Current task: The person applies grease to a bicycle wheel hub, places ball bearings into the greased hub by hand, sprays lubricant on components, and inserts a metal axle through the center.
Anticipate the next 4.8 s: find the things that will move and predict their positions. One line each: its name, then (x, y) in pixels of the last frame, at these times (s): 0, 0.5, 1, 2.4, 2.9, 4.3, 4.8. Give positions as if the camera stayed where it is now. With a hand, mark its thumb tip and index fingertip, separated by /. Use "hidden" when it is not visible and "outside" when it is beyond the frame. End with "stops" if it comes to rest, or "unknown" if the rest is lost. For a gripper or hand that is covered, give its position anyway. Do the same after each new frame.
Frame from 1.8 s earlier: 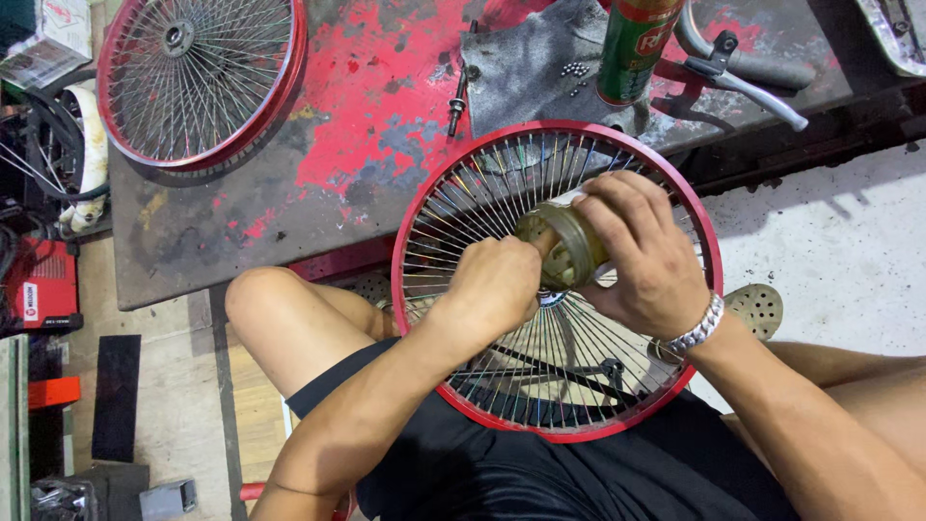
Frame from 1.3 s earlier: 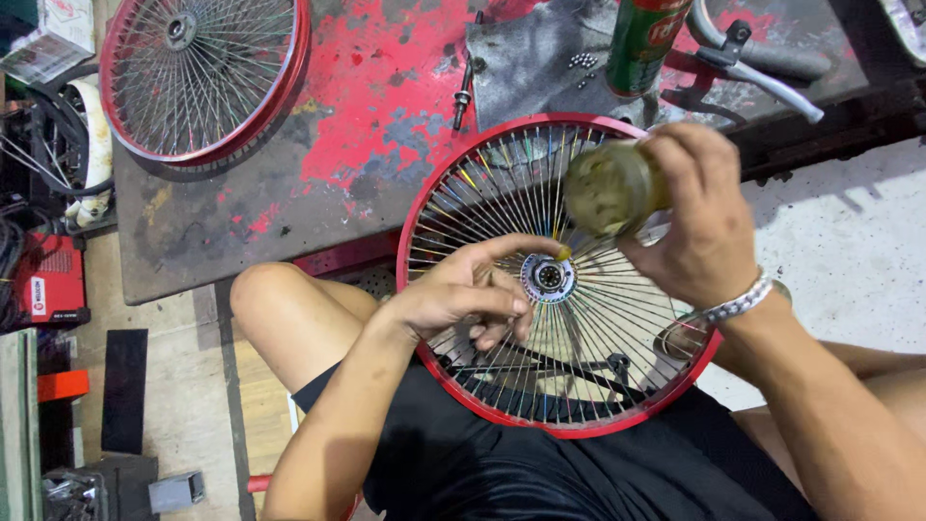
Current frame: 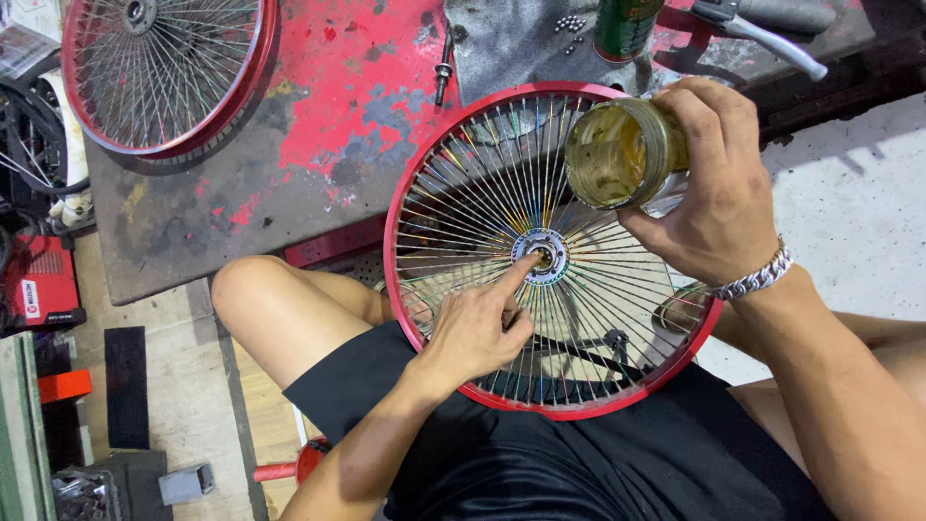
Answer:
left hand: (522, 318)/(534, 254) (546, 340)/(552, 269) (500, 308)/(535, 251) (534, 299)/(534, 259) (566, 299)/(545, 259) (528, 325)/(536, 256) (507, 309)/(539, 251)
right hand: (624, 198)/(661, 95) (624, 204)/(657, 99) (622, 205)/(662, 98) (629, 209)/(669, 105) (627, 214)/(667, 101) (626, 214)/(667, 106) (636, 216)/(680, 109)

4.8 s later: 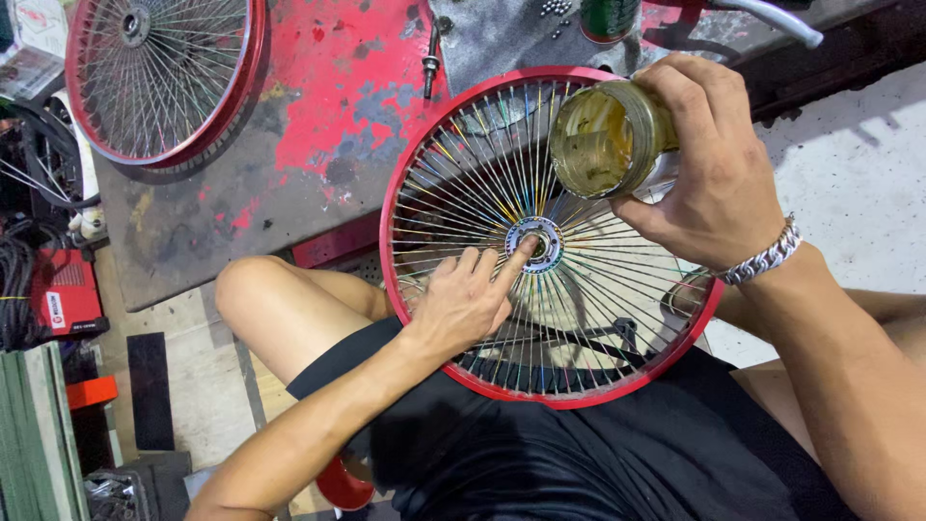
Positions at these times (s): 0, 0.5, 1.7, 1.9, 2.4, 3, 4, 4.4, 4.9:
left hand: (502, 296)/(530, 236) (498, 290)/(518, 238) (513, 304)/(525, 253) (505, 294)/(525, 236) (500, 284)/(526, 233) (520, 278)/(519, 222) (533, 299)/(530, 233) (524, 303)/(533, 251) (492, 292)/(507, 216)
right hand: (618, 194)/(647, 79) (616, 194)/(649, 70) (619, 195)/(645, 82) (618, 199)/(647, 79) (622, 197)/(650, 74) (622, 195)/(659, 65) (621, 193)/(646, 67) (620, 191)/(649, 60) (628, 206)/(653, 77)

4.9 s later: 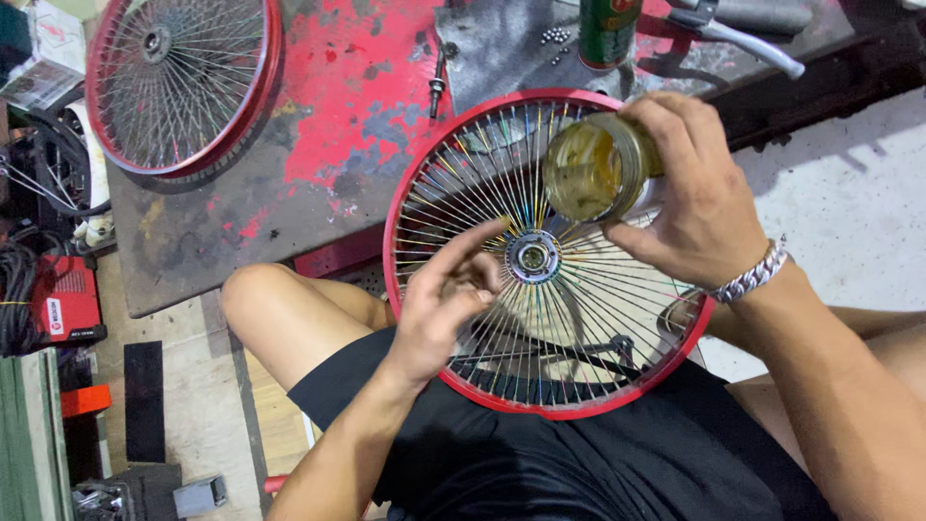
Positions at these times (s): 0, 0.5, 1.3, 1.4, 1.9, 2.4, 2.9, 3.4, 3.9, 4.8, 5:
glass jar of yellow grease: (602, 168) (574, 180) (322, 193) stops
grey cloth rag: (514, 51) (514, 51) (514, 51) (514, 51) (511, 25) (532, 22) (540, 19) (531, 18) (537, 21) (503, 22) (485, 41)
dark metal axle rod: (437, 75) (437, 75) (437, 75) (437, 75) (381, 46) (206, 16) stops
left hand: (486, 301)/(501, 230) (478, 304)/(495, 273) (405, 282)/(411, 258) (409, 216)/(403, 190) (434, 90)/(386, 62) (456, 84)/(476, 84) (480, 55)/(496, 88) (479, 70)/(487, 77) (529, 106)/(540, 99) (439, 120)/(463, 76) (403, 95)/(448, 64)
right hand: (611, 224)/(630, 110) (568, 239)/(595, 117) (425, 146)/(417, 101) (481, 83)/(484, 49) (514, 85)/(518, 52) (518, 72)/(525, 56) (511, 91)/(514, 69) (505, 69)/(522, 74) (520, 48)/(539, 61) (506, 58)/(518, 39) (497, 29)/(493, 7)

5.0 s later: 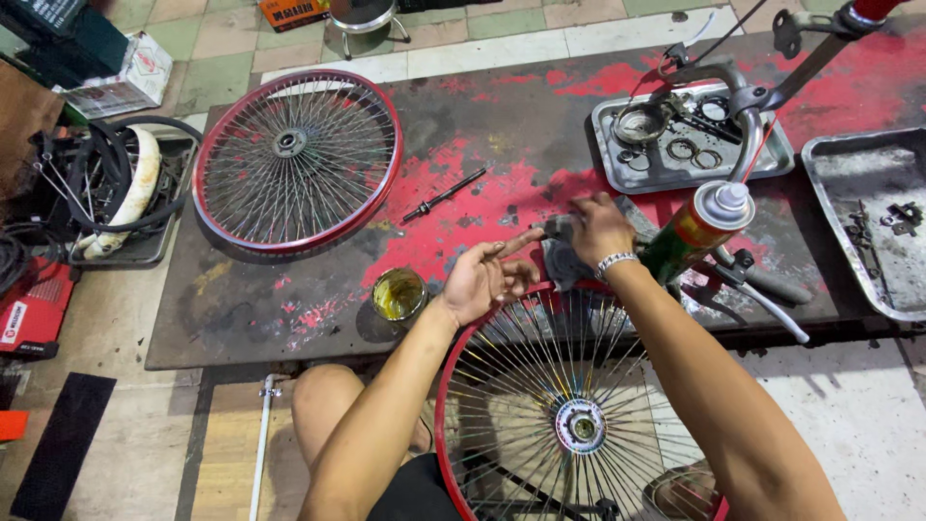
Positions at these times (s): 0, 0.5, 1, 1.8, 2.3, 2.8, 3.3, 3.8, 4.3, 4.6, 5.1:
aerosol spray can with red straw: (694, 233) (694, 233) (694, 233) (694, 233) (660, 260) (695, 332) (626, 351) (644, 354) (662, 342) (661, 352) (634, 362)
grey cloth rag: (582, 239) (574, 242) (586, 234) (606, 232) stops
small metal bearing cone nut: hidden hidden hidden (587, 174) (574, 206) (556, 251) (551, 253) (552, 248) (550, 250) (541, 254) (550, 258)
left hand: (497, 244)/(538, 236) (521, 211)/(560, 218) (539, 215)/(572, 230) (595, 181)/(584, 169) (594, 187)/(582, 173) (568, 266)/(561, 243) (555, 268)/(556, 241) (556, 262)/(557, 236) (553, 266)/(556, 239) (546, 265)/(543, 244) (556, 270)/(552, 246)
right hand: (570, 218)/(570, 202) (580, 220)/(585, 217) (571, 221)/(574, 222) (630, 265)/(718, 254) (622, 242)/(711, 219) (675, 314)/(751, 263) (595, 346)/(620, 285) (614, 349)/(645, 287) (639, 333)/(681, 274) (636, 330)/(671, 270) (604, 348)/(626, 286)

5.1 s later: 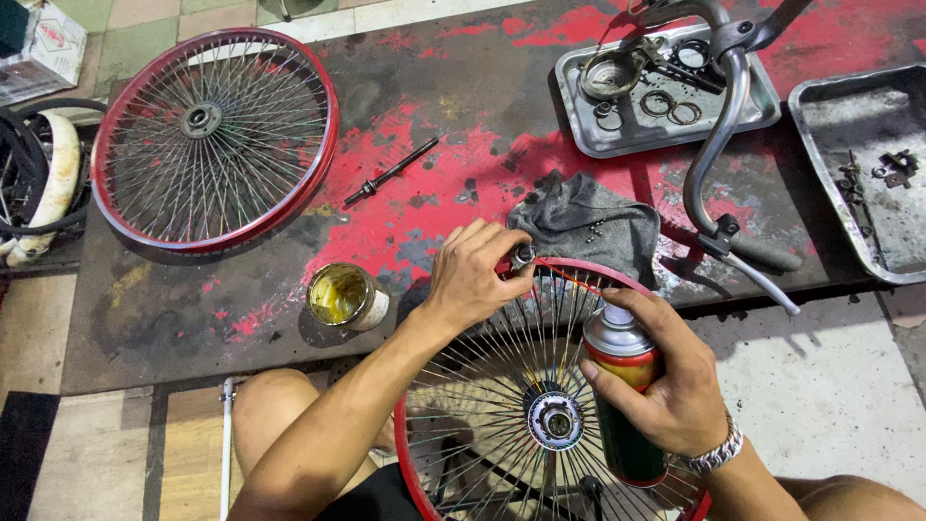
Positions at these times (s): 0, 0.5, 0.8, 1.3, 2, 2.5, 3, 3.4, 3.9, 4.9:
aerosol spray can with red straw: (625, 389) (614, 386) (619, 384) (626, 323) (446, 175) (446, 154) stops
grey cloth rag: (587, 223) (587, 223) (587, 223) (587, 223) (587, 223) (578, 231) (589, 202) (586, 196) (580, 197) (579, 198)
small metal bearing cone nut: (522, 255) (521, 256) (521, 258) (516, 258) (478, 277) (515, 272) (559, 247) (560, 242) (554, 247) (559, 251)
left hand: (531, 268)/(524, 241) (525, 273)/(525, 243) (527, 271)/(524, 243) (523, 272)/(516, 246) (482, 293)/(470, 273) (523, 292)/(518, 262) (559, 262)/(560, 231) (553, 249)/(556, 228) (546, 253)/(554, 239) (552, 259)/(557, 246)
right hand: (589, 368)/(613, 293) (578, 362)/(602, 289) (583, 358)/(609, 282) (600, 304)/(667, 239) (427, 193)/(450, 96) (577, 258)/(580, 254) (578, 261)/(574, 246) (573, 249)/(569, 247) (567, 259)/(562, 253) (569, 258)/(566, 253)

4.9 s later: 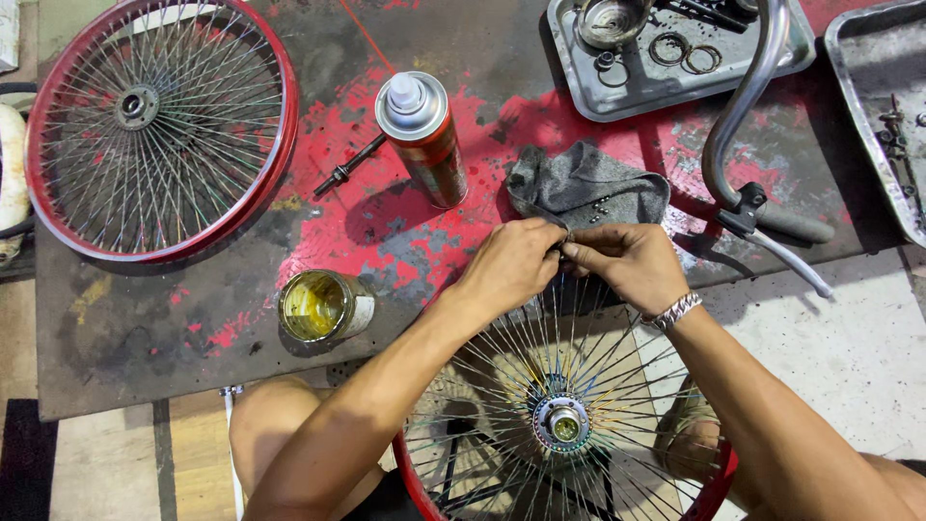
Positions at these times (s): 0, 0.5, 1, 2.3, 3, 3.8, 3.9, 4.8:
small metal bearing cone nut: (563, 243) (570, 242) (557, 229) (560, 250) (564, 246) (571, 236) stops
left hand: (556, 255)/(561, 239) (559, 250)/(566, 228) (551, 233)/(550, 217) (558, 260)/(554, 243) (557, 252)/(556, 239) (561, 242)/(562, 222) stops

